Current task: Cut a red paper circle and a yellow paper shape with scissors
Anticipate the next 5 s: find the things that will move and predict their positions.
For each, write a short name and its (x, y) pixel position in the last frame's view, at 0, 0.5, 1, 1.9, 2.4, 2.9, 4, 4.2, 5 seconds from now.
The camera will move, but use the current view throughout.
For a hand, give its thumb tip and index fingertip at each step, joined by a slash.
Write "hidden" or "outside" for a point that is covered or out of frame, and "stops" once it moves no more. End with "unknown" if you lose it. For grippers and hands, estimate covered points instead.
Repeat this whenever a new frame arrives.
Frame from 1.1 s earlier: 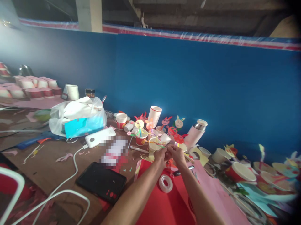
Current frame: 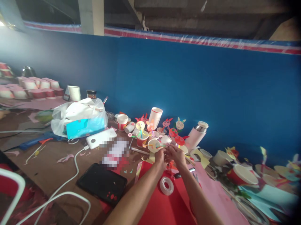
paper cup with red bunny decoration: (154, 148) (149, 151) (150, 152) (162, 148) stops
right hand: (168, 146)/(168, 145) (164, 141)/(163, 139) (156, 138)/(155, 137) (175, 147)/(173, 148) (173, 148)/(171, 149) (174, 150)/(172, 150) (177, 150)/(175, 151) stops

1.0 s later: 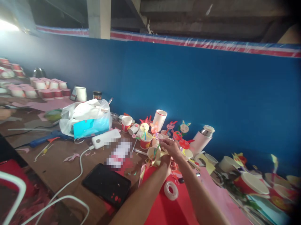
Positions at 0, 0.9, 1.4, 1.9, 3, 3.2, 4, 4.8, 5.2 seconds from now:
paper cup with red bunny decoration: (154, 154) (166, 150) (164, 151) (165, 151) (166, 151) (167, 151) (165, 151) (162, 153) (162, 153)
right hand: (160, 140)/(159, 140) (180, 151)/(177, 151) (178, 152)/(175, 152) (179, 153)/(176, 153) (182, 154)/(179, 155) (182, 154)/(180, 154) (180, 155)/(178, 155) (180, 156)/(177, 156) (177, 153)/(176, 154)

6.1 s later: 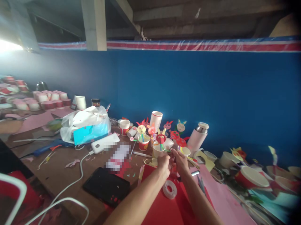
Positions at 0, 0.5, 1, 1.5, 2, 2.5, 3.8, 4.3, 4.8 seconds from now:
left hand: (172, 154)/(172, 153) (164, 161)/(163, 157) (166, 161)/(166, 163) (197, 207)/(199, 205) outside (190, 204)/(192, 208) (166, 161)/(165, 167) (171, 164)/(170, 170) (172, 197)/(173, 184)
right hand: (173, 149)/(171, 150) (175, 153)/(172, 154) (191, 168)/(189, 170) (205, 130)/(201, 132) (182, 125)/(178, 126) (192, 161)/(191, 162) unknown

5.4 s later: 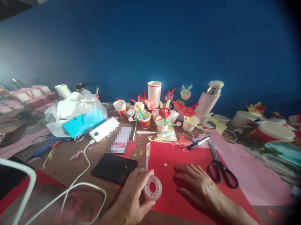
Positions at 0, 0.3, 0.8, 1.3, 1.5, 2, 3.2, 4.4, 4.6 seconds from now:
clear tape roll: (152, 187) (155, 192) (161, 180) (162, 181) (161, 182) (162, 184) (160, 184) stops
red paper sheet: (187, 174) (189, 175) (193, 170) stops
left hand: (148, 199)/(154, 172) (151, 208)/(159, 178) (149, 188)/(157, 175) (159, 194)/(163, 168) (160, 195)/(161, 166) (161, 200)/(160, 163) (160, 196)/(158, 167) (160, 211)/(165, 189) outside/(166, 192)
right hand: (182, 187)/(177, 180) (181, 187)/(176, 179) (187, 179)/(181, 166) (187, 179)/(182, 166) (187, 179)/(182, 166) (186, 180)/(182, 166) (184, 190)/(174, 180) (167, 192)/(164, 177) (168, 193)/(164, 176)

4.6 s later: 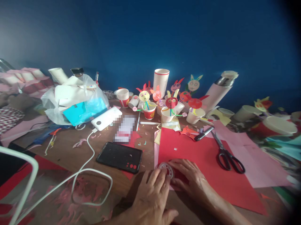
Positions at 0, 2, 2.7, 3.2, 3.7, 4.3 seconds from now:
silver and black marker: (204, 133) (201, 148) (210, 155) (200, 170) (263, 142) (188, 145)
black marker cap: (198, 137) hidden (204, 174) (179, 182) (152, 148) (151, 155)
left hand: (179, 214)/(171, 178) (178, 194)/(171, 176) (174, 180)/(176, 174) (189, 190)/(182, 188) (155, 152)/(157, 145) (179, 189)/(180, 183)
right hand: (173, 179)/(169, 164) (206, 153)/(207, 162) (208, 156)/(198, 158) (196, 175)/(193, 172) (236, 141)/(230, 136) (184, 148)/(183, 147)

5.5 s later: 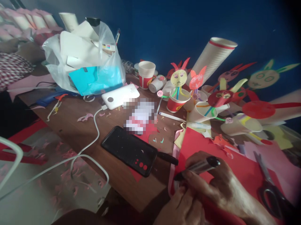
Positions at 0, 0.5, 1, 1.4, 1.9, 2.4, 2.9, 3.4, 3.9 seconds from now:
silver and black marker: (200, 167) (187, 164) (181, 155) (194, 157) (213, 166) (222, 177) (231, 194) outside outside
right hand: (188, 170)/(186, 172) (180, 167)/(181, 169) (177, 159)/(175, 160) (188, 161)/(189, 165) (205, 166)/(202, 170) (213, 176)/(210, 177) (219, 191)/(214, 184) outside outside

